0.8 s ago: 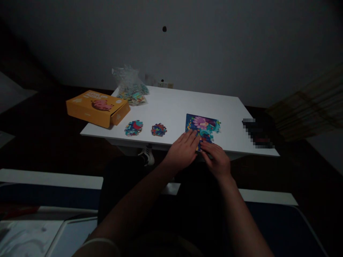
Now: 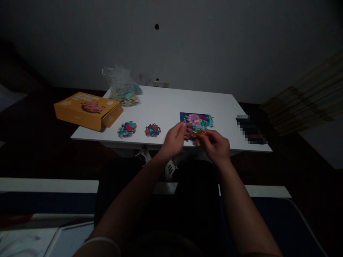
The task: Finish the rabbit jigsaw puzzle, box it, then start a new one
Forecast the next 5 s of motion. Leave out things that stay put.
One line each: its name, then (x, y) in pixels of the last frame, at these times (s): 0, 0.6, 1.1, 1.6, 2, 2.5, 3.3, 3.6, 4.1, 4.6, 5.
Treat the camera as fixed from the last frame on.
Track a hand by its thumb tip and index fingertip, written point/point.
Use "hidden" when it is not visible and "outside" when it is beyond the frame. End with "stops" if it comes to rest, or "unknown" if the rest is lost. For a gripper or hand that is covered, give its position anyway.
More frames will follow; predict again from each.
assembled floral jigsaw section: (197, 123) (197, 123) (197, 123) (196, 127) (196, 130) stops
left hand: (186, 124)/(191, 127) (179, 131)/(182, 131) (180, 135)/(181, 129) (163, 130)/(162, 128) (161, 129)/(161, 127) (163, 129)/(161, 125) (183, 145)/(190, 143) (182, 143)/(183, 142) (179, 140)/(179, 138) (179, 142)/(188, 137) (181, 139)/(184, 132)
right hand: (200, 135)/(198, 133) (187, 131)/(183, 129) (184, 133)/(182, 129) (187, 145)/(189, 134) (197, 149)/(193, 141) (200, 140)/(198, 137) (188, 147)/(185, 147) (187, 148)/(188, 154) (190, 147)/(192, 149) (200, 143)/(203, 134) (201, 148)/(199, 138)

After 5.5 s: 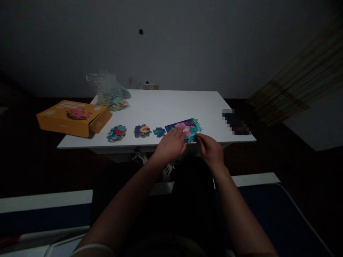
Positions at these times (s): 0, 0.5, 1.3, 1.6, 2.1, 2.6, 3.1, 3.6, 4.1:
assembled floral jigsaw section: (185, 130) (185, 129) (182, 128) (182, 128) (182, 128) (187, 133) (195, 133) stops
left hand: (185, 144)/(185, 132) (184, 142)/(188, 137) (182, 133)/(185, 129) (172, 130)/(175, 125) (170, 131)/(175, 125) (170, 133)/(170, 130) (187, 148)/(195, 144) (182, 146)/(191, 141) (178, 135)/(184, 130)
right hand: (199, 140)/(195, 135) (187, 139)/(183, 133) (183, 134)/(181, 132) (185, 129)/(183, 124) (171, 132)/(175, 126) (183, 146)/(181, 135) (193, 145)/(188, 138) (192, 144)/(189, 139) (195, 144)/(192, 140)

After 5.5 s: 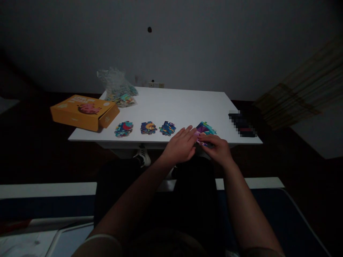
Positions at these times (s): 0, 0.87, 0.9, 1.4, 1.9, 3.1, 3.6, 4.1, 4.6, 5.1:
assembled floral jigsaw section: (204, 132) (201, 129) (201, 129) (198, 133) (198, 133) (198, 135) (196, 134) (194, 134) (196, 137) (197, 132)
left hand: (193, 147)/(197, 137) (198, 137)/(202, 132) (198, 137)/(202, 132) (195, 142)/(198, 139) (193, 143)/(198, 138) (193, 128)/(194, 132) (196, 133)/(198, 135) (172, 128)/(177, 121) (174, 130)/(175, 124) (174, 132)/(174, 125)
right hand: (200, 144)/(198, 141) (208, 129)/(204, 127) (208, 128)/(204, 126) (201, 144)/(199, 134) (208, 143)/(205, 139) (213, 127)/(212, 128) (201, 127)/(197, 121) (192, 134)/(192, 125) (192, 145)/(191, 133) (201, 132)/(197, 125)

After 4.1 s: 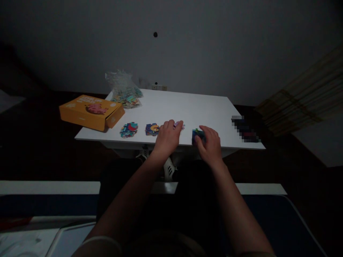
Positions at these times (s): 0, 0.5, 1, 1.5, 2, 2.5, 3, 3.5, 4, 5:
yellow cardboard puzzle box: (92, 113) (92, 113) (92, 113) (92, 113) (92, 113) (92, 113) (92, 113) (93, 114) (97, 115) (105, 114)
assembled floral jigsaw section: (198, 136) (200, 140) (201, 135) (194, 141) (202, 138) (203, 143) (197, 135) (188, 124) hidden hidden
stack of blue and pink puzzle pieces: (172, 130) (172, 130) (172, 130) (172, 130) (172, 130) (172, 130) (172, 130) (172, 130) (167, 132) (181, 132)
left hand: (177, 130)/(182, 123) (178, 132)/(179, 126) (178, 134)/(179, 127) (177, 137)/(180, 128) (196, 152)/(204, 145) (196, 143)/(200, 142) (197, 138)/(201, 134) (93, 133)/(93, 109) (95, 127)/(101, 109) (71, 82)/(59, 75)
right hand: (196, 137)/(196, 128) (196, 148)/(195, 136) (205, 135)/(201, 127) (190, 146)/(189, 136) (201, 147)/(200, 129) (207, 148)/(201, 140) (193, 137)/(193, 131) (187, 124)/(187, 122) (162, 136)/(160, 126) (180, 136)/(175, 129)

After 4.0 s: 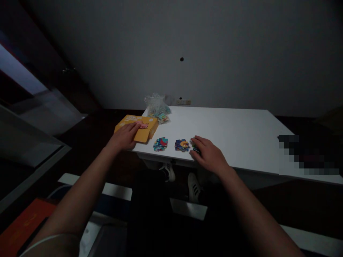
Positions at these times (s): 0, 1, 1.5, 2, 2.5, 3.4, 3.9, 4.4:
yellow cardboard puzzle box: (137, 129) (143, 129) (144, 132) (152, 134) stops
stack of blue and pink puzzle pieces: (197, 148) (212, 148) (230, 138) (177, 114) (149, 137) (153, 136) stops
single blue puzzle piece: hidden hidden (213, 147) (213, 147) (213, 147) (172, 139) (150, 135) hidden
left hand: (135, 139)/(140, 125) (126, 106)/(119, 103) (133, 124)/(129, 124) (138, 129)/(137, 130) stops
right hand: (192, 151)/(189, 141) (211, 152)/(205, 145) (221, 139)/(223, 134) (174, 115)/(174, 113) (148, 141)/(147, 136) (209, 167)/(194, 159) (150, 136)/(147, 136) (177, 141)/(173, 133)

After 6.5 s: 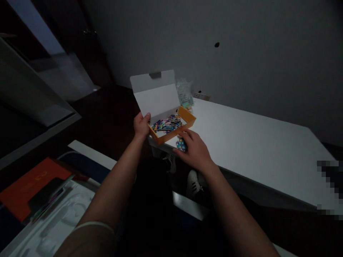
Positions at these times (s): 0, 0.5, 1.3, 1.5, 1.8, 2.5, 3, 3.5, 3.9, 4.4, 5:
yellow cardboard puzzle box: (167, 121) (168, 122) (170, 120) (169, 122) (169, 123) (161, 123) (154, 121) (163, 119) stops
clear plastic bag of puzzle pieces: (185, 97) (185, 97) (185, 97) (185, 97) (185, 97) (185, 97) (181, 98) (240, 106) (238, 135) (244, 135) (256, 143)
stack of teal and red puzzle pieces: (182, 144) (186, 142) (164, 124) (178, 113) (174, 116) (155, 129) hidden hidden hidden hidden hidden
stack of purple and orange puzzle pieces: (175, 122) (177, 122) hidden hidden hidden (168, 120) hidden hidden hidden hidden hidden
left hand: (150, 112)/(151, 114) (152, 115)/(152, 115) (154, 116)/(154, 116) (154, 116)/(155, 115) (154, 116)/(155, 116) (142, 117)/(143, 116) (134, 123)/(136, 119) (154, 131)/(153, 119) (252, 158)/(230, 134) (259, 150)/(246, 140) (219, 141)/(216, 125)
right hand: (175, 150)/(178, 136) (179, 141)/(177, 139) (157, 123)/(159, 121) (171, 113)/(170, 112) (168, 118)/(168, 114) (196, 102)/(194, 100) (187, 92)/(188, 97) (263, 77)/(257, 89) (270, 112)/(258, 118) (248, 141)/(241, 132) (260, 129)/(265, 134)

